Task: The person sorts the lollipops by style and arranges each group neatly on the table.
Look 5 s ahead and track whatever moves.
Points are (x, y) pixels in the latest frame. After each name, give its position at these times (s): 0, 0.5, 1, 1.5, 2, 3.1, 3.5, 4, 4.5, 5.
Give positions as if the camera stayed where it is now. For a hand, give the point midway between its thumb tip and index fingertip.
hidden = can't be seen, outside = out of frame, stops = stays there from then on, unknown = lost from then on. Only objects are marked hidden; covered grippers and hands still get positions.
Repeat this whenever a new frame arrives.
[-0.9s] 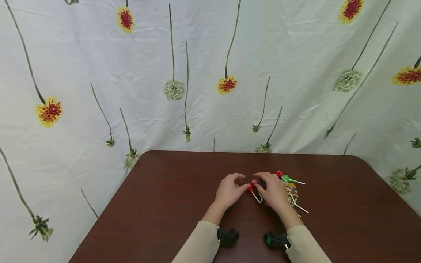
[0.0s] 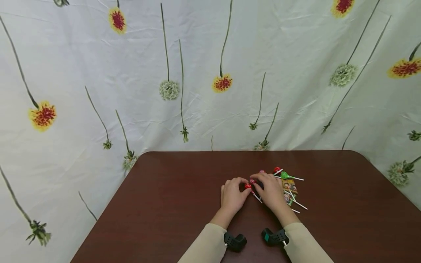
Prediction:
red round lollipop: (248, 186) (247, 187) (243, 184) (228, 181) (215, 181) (208, 181) stops
pink round lollipop: (252, 182) (252, 183) (252, 184) (253, 183) (253, 183) (253, 183) (253, 182) (251, 177) (234, 180) (222, 182)
left hand: (242, 185) (241, 185) (235, 183) (222, 180) (209, 179) (201, 179) stops
right hand: (243, 180) (243, 181) (244, 182) (243, 182) (244, 182) (243, 182) (243, 181) (240, 176) (223, 179) (212, 180)

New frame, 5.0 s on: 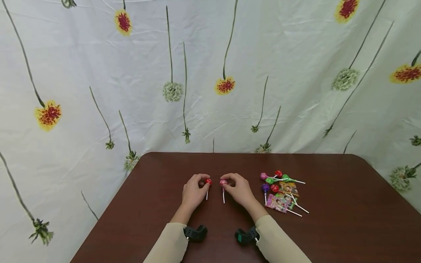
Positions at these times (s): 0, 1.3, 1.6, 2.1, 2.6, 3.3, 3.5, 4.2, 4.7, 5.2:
purple round lollipop: (266, 188) (266, 188) (266, 188) (266, 188) (266, 188) (266, 188) (266, 188) (264, 189) (263, 188) (259, 182)
right hand: (213, 182) (210, 180) (210, 183) (219, 182) (237, 174) (253, 177) (254, 180) (254, 186) (253, 186) (250, 180)

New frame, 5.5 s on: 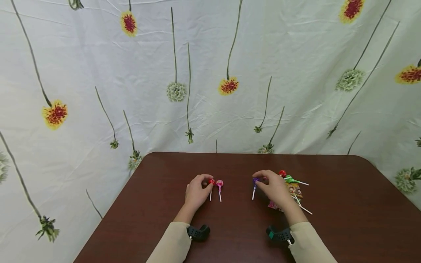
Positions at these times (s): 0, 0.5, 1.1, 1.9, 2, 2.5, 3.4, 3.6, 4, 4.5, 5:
purple round lollipop: (255, 182) (242, 188) (233, 189) (228, 186) stops
right hand: (246, 180) (232, 186) (224, 186) (219, 181) (219, 182) (219, 182) (236, 170) (244, 168) (253, 169) (256, 173) (256, 175)

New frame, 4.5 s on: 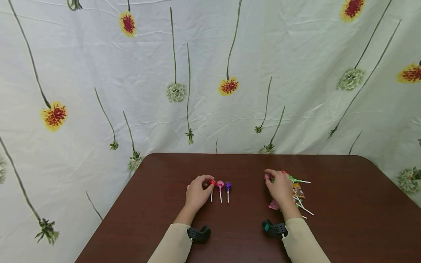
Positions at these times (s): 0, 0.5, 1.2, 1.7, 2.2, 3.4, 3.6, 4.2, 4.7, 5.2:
pink round lollipop: (267, 177) (267, 178) (266, 174) (261, 169) (249, 172) (237, 186) stops
right hand: (257, 173) (257, 176) (254, 172) (249, 167) (239, 171) (228, 183) (228, 184) (230, 182) (231, 179) (241, 174)

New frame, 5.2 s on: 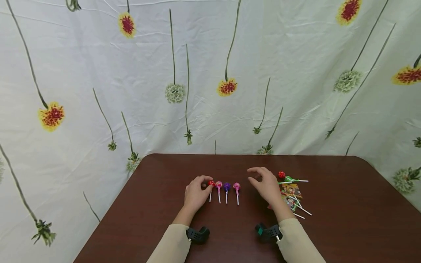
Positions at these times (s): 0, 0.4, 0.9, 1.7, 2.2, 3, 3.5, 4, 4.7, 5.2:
green round lollipop: hidden hidden hidden (273, 182) (272, 182) hidden hidden (256, 181) (252, 184) (247, 187)
right hand: (240, 174) (250, 173) (257, 175) (260, 179) (260, 177) (252, 174) (246, 177) (246, 177) (242, 181) (236, 183)

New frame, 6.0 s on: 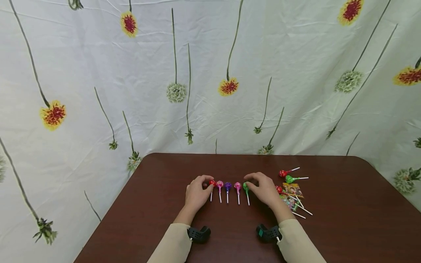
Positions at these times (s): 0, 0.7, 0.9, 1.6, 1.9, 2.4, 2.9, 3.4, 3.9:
red round lollipop: (280, 190) hidden hidden hidden hidden (278, 189) (276, 184) (274, 176) (267, 173)
right hand: (237, 181) (245, 176) (249, 177) (260, 183) (263, 185) (266, 189) (265, 184) (263, 175) (257, 170)

